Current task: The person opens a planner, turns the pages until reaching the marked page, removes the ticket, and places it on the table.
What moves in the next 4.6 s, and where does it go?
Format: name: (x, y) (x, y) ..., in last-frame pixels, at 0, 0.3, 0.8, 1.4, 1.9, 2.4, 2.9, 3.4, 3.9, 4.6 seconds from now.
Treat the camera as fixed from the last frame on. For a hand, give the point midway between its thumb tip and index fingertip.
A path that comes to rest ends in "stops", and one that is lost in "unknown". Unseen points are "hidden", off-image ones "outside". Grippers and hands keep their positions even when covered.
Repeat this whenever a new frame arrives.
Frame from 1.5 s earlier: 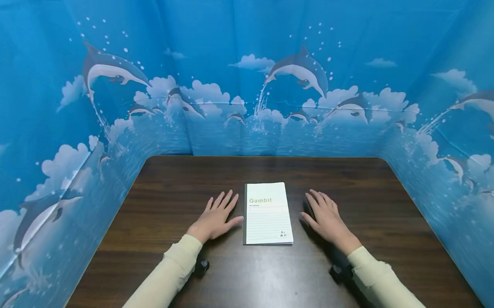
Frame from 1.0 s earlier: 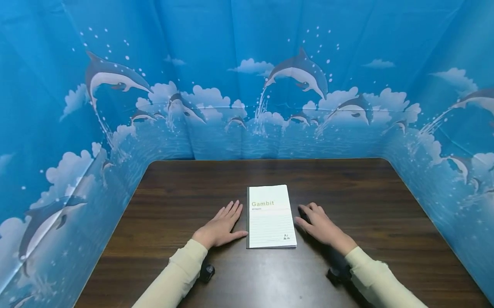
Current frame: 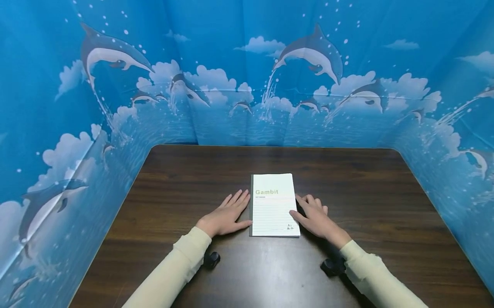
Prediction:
white Gambit notebook planner: (275, 204) (275, 204) (275, 204) (274, 203) (273, 202) (271, 202) (267, 203) (258, 202) (250, 201) (250, 201)
right hand: (287, 203) (286, 202) (287, 198) (288, 203) (283, 199) (275, 190) (252, 194) (236, 211) (232, 227) (247, 221)

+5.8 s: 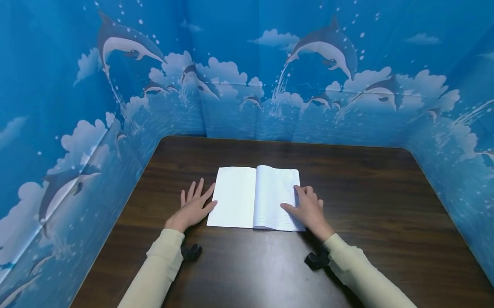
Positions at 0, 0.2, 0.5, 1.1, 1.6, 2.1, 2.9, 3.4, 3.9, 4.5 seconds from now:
right hand: (284, 195) (284, 194) (284, 195) (287, 195) (285, 196) (282, 191) (262, 188) (246, 189) (234, 189) (223, 194)

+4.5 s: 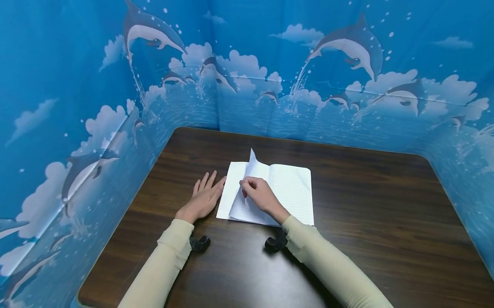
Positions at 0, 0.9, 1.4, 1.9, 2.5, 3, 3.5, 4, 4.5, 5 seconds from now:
right hand: (236, 188) (247, 203) (303, 187) (298, 192) (296, 193) (306, 188) (303, 193) (300, 187) (289, 182) (279, 182)

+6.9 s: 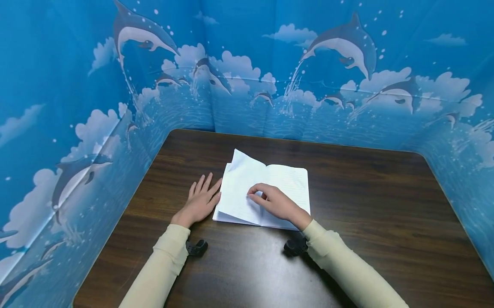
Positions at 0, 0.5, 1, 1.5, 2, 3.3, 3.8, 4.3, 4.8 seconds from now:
right hand: (243, 197) (240, 204) (278, 186) (298, 185) (296, 189) (302, 190) (294, 182) (280, 176) (266, 173)

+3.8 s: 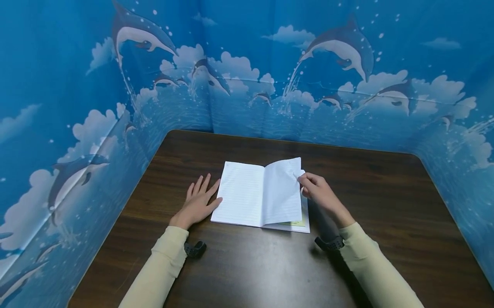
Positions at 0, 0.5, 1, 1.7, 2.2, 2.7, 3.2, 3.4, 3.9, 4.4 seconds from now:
right hand: (293, 182) (279, 177) (264, 174) (259, 173) (251, 182) (249, 190) (243, 202) (242, 206) (249, 199) (300, 190)

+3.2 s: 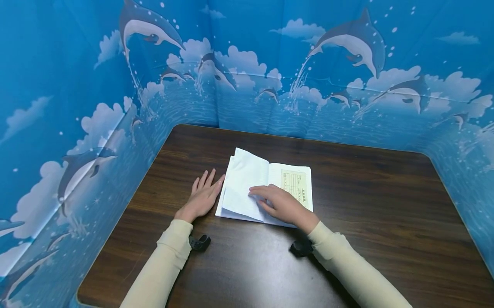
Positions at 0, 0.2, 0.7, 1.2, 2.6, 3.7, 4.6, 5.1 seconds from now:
yellow-green paper ticket: (295, 190) (295, 190) (295, 190) (295, 190) (297, 196) (348, 197) stops
right hand: (248, 198) (246, 203) (254, 196) (305, 188) (302, 190) (354, 191) (359, 195) (337, 198)

